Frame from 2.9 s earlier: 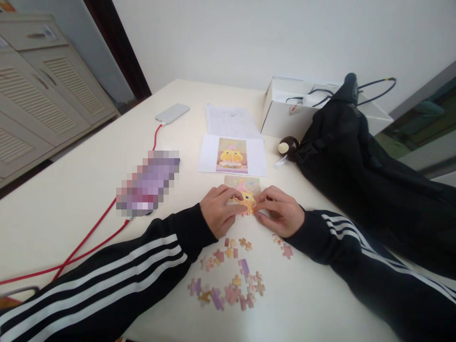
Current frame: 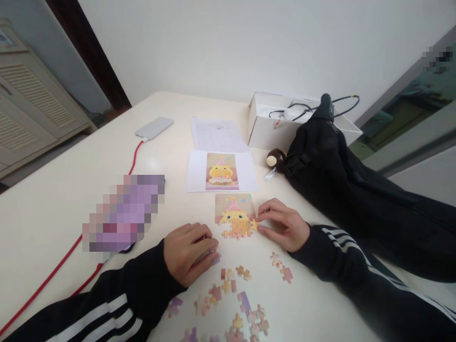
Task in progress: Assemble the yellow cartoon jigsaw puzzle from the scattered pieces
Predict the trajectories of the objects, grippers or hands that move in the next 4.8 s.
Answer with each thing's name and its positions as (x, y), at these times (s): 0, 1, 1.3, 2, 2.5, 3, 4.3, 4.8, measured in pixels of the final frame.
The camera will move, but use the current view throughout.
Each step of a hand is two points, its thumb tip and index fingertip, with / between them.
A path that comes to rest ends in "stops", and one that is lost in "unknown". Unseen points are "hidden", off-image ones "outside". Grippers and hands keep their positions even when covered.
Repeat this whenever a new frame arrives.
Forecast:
yellow-orange puzzle piece: (254, 225) (260, 233) (257, 232) (253, 225) (251, 225) (252, 226) (262, 233) (264, 234)
right hand: (259, 228)/(255, 223) (265, 233)/(265, 231) (262, 232)/(259, 231) (259, 226)/(259, 228) (257, 224)/(255, 227) (256, 224)/(254, 227) (264, 229)/(265, 228) (292, 278)/(285, 274)

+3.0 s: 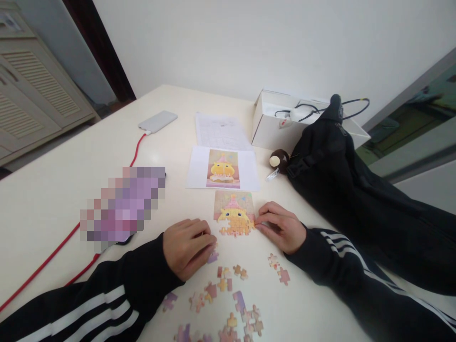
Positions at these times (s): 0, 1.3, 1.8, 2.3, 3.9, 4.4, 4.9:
yellow-orange puzzle piece: (252, 225) (261, 232) stops
pink puzzle piece: (284, 276) (284, 276) (283, 279) (273, 266) (257, 251) stops
left hand: (209, 245)/(214, 244) (211, 242)/(214, 241) (209, 243)/(213, 241) (210, 243)/(211, 243) (228, 112)/(229, 112) (204, 176)/(205, 170) (211, 202)/(214, 196)
right hand: (256, 223)/(254, 226) (263, 228)/(265, 228) (290, 280)/(282, 275) (275, 273)/(273, 267) unknown

